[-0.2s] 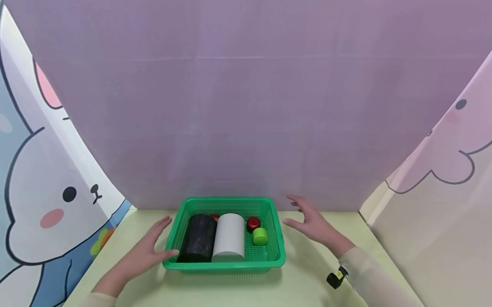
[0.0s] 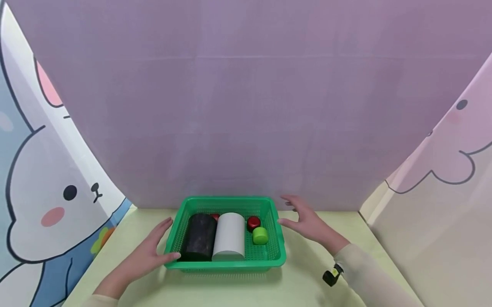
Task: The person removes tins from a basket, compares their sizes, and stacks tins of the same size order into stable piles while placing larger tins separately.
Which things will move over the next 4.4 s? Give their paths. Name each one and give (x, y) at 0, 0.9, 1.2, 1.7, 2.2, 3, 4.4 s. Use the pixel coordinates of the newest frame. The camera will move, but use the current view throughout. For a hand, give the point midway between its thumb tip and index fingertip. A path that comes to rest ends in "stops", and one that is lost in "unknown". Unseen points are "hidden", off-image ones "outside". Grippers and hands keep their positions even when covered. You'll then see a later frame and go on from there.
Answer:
right hand: (278, 208) (249, 212) (239, 213) (229, 221) (224, 224) (220, 227) (217, 225)

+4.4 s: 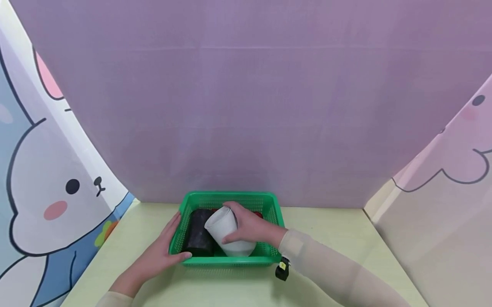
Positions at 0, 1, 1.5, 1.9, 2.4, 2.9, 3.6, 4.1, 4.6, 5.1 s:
large white tin: (228, 232) (249, 210) (276, 194) (296, 189) (302, 192) (301, 199) (298, 205) stops
right hand: (219, 222) (248, 197) (280, 183) (300, 182) (304, 187) (302, 194) (298, 199) (298, 201) (299, 201) (309, 194)

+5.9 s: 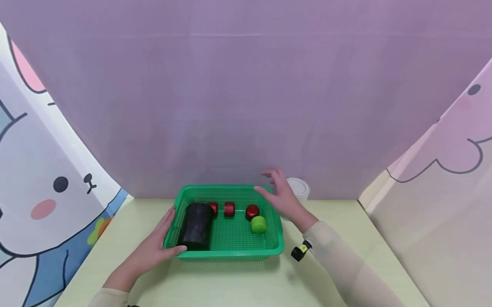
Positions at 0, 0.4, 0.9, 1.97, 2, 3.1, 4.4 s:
right hand: (256, 182) (235, 185) (213, 203) (197, 212) (197, 213) (191, 219) (188, 210)

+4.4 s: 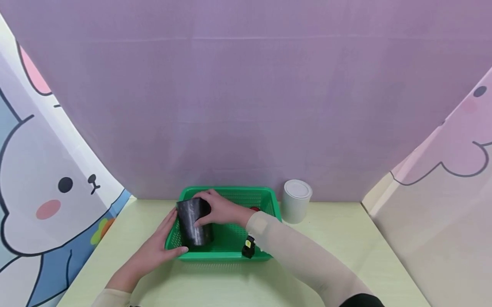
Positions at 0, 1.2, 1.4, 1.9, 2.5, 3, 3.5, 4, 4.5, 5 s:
large black tin: (195, 223) (196, 221) (196, 220) (204, 212) (226, 201) (253, 194) (279, 193) (304, 199) (320, 200) (327, 198)
right hand: (190, 211) (192, 206) (192, 206) (201, 200) (226, 191) (256, 187) (285, 188) (312, 194) (328, 196) (335, 194)

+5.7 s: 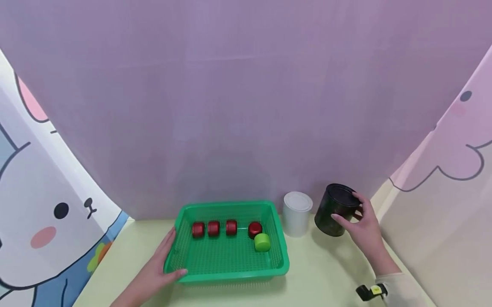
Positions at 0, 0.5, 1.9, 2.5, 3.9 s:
large black tin: (337, 210) (333, 212) (326, 214) stops
right hand: (342, 205) (337, 206) (329, 207) (327, 208) (334, 205)

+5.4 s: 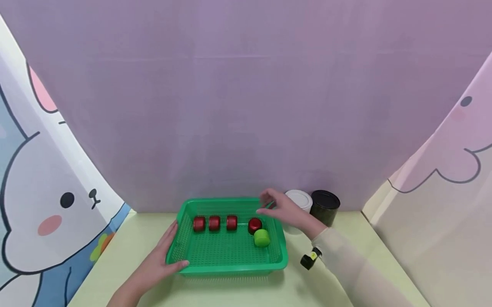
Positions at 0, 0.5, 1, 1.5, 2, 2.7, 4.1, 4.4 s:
small red tin: (199, 223) (199, 223) (199, 223) (199, 223) (200, 224) (199, 225) (200, 211) (204, 202)
right hand: (256, 205) (223, 209) (201, 213) (192, 219) (193, 223) (194, 229) (197, 214) (203, 203)

